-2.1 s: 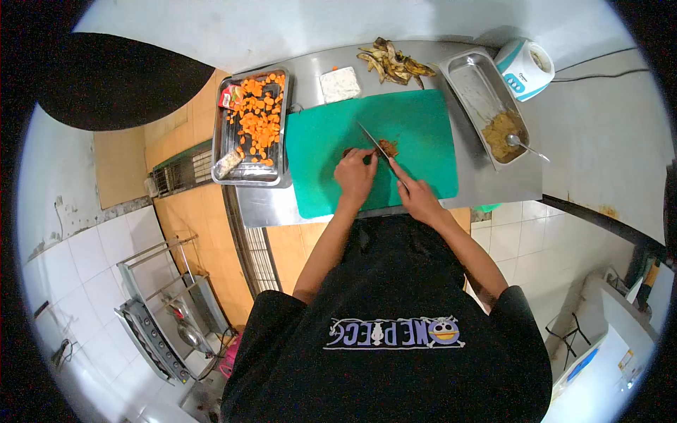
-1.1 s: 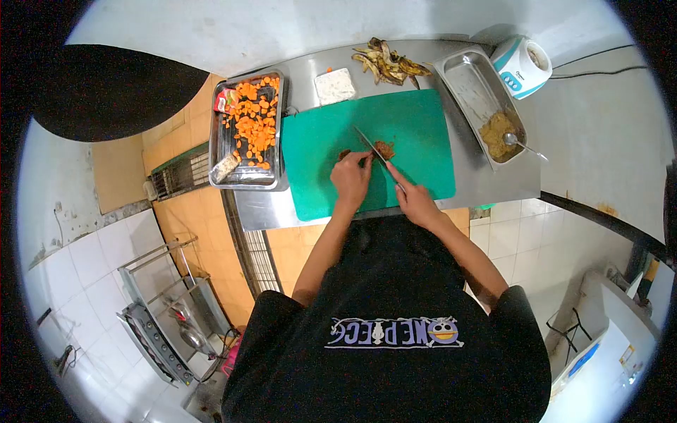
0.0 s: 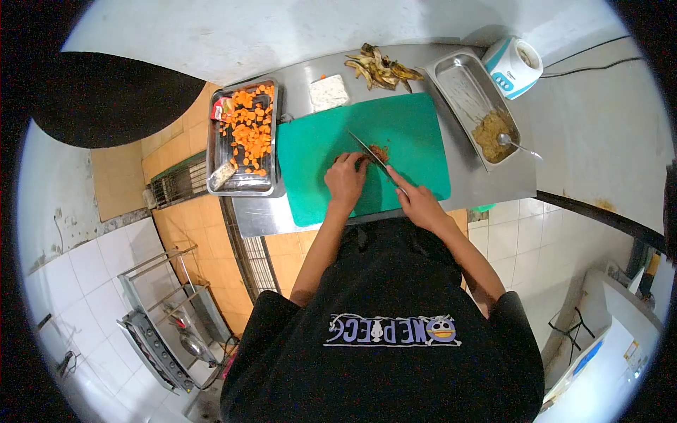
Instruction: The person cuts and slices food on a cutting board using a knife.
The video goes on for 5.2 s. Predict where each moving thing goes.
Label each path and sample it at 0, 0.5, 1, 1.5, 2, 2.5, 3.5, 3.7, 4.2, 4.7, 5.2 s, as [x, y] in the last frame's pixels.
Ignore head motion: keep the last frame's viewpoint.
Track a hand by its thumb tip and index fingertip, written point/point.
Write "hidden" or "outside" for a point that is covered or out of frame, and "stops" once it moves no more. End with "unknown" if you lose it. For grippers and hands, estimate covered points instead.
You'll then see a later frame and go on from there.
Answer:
kitchen knife: [379, 161] [377, 164] [377, 163] [379, 161] [377, 162] [380, 157] [373, 152] [372, 148] [371, 156] [375, 148] [369, 148]
right hand: [398, 194]/[389, 167] [396, 195]/[387, 168] [395, 195]/[387, 169] [396, 193]/[388, 166] [395, 192]/[386, 167] [395, 190]/[389, 164] [390, 183]/[383, 158] [389, 180]/[382, 154] [389, 185]/[380, 160] [393, 182]/[385, 156] [386, 180]/[380, 152]

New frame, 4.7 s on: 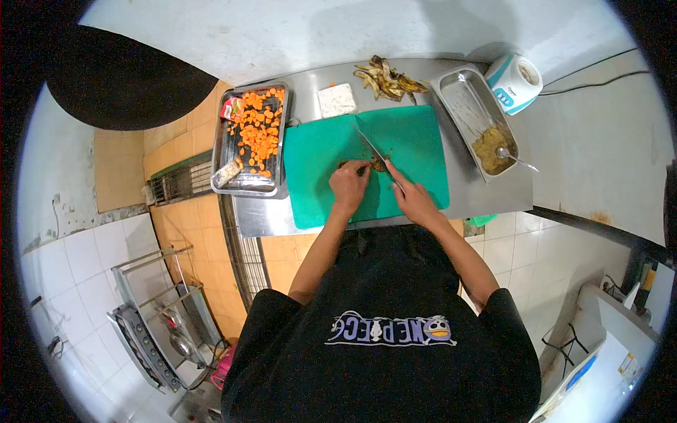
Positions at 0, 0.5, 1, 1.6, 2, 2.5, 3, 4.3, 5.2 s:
kitchen knife: [380, 155] [374, 155] [374, 157] [380, 167] [373, 153] [371, 154] [392, 168] [383, 160] [389, 160]
right hand: [395, 189]/[388, 163] [388, 187]/[383, 160] [388, 187]/[382, 161] [393, 194]/[387, 168] [390, 186]/[382, 160] [387, 184]/[380, 158] [408, 202]/[401, 175] [397, 194]/[389, 167] [399, 190]/[399, 161]

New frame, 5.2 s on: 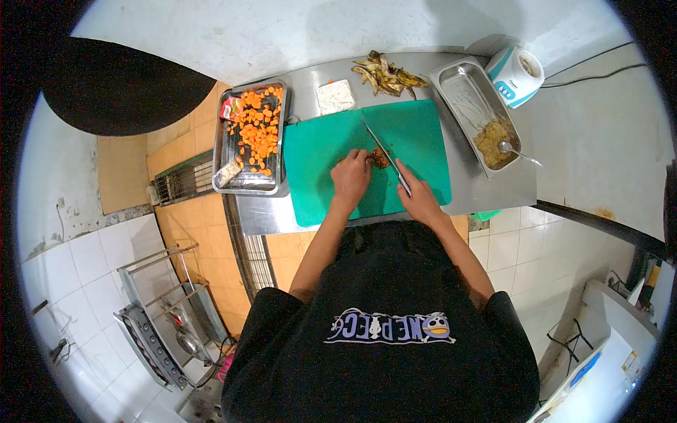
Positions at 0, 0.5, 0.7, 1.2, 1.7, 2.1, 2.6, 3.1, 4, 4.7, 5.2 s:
right hand: [400, 186]/[398, 157] [405, 200]/[400, 173] [406, 200]/[401, 173] [403, 204]/[397, 176] [403, 203]/[398, 175] [402, 203]/[396, 175] [402, 202]/[396, 175] [402, 199]/[394, 173] [400, 196]/[394, 171] [395, 190]/[387, 164] [396, 187]/[387, 163]

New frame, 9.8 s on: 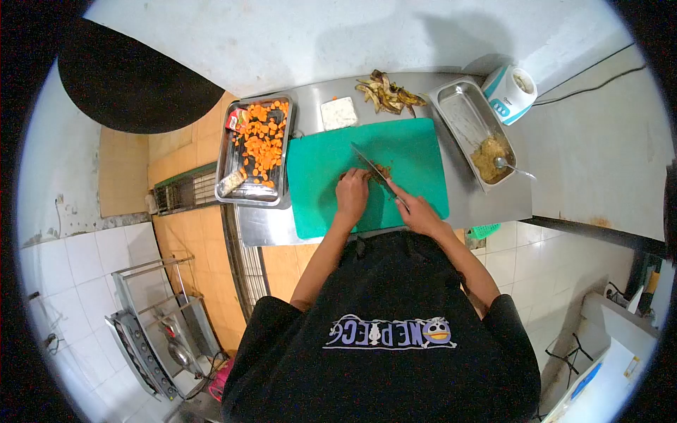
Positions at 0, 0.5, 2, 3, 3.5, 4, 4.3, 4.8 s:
kitchen knife: [380, 174] [382, 177] [384, 181] [392, 178] stops
left hand: [366, 176]/[367, 173] [367, 176]/[366, 176] [366, 174]/[365, 173] [376, 175]/[370, 163] [381, 179]/[376, 166] [375, 177]/[376, 169] stops
right hand: [396, 201]/[388, 176] [400, 205]/[392, 180] [403, 208]/[392, 184] [412, 209]/[403, 185] stops

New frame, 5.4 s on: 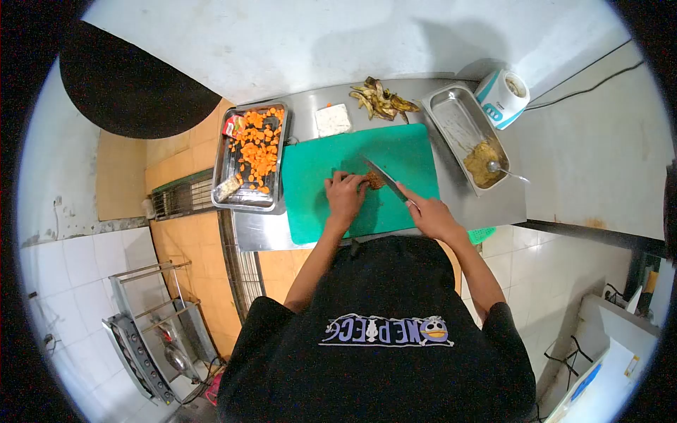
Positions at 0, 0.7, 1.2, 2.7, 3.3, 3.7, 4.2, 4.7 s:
kitchen knife: [391, 184] [386, 187] [389, 192] [393, 192] [395, 191] [395, 192] [393, 193] [394, 198]
right hand: [408, 208]/[398, 186] [410, 218]/[396, 196] [415, 222]/[402, 201] [415, 222]/[405, 200] [419, 221]/[407, 198] [418, 221]/[407, 199] [417, 224]/[405, 202] [419, 229]/[407, 206]

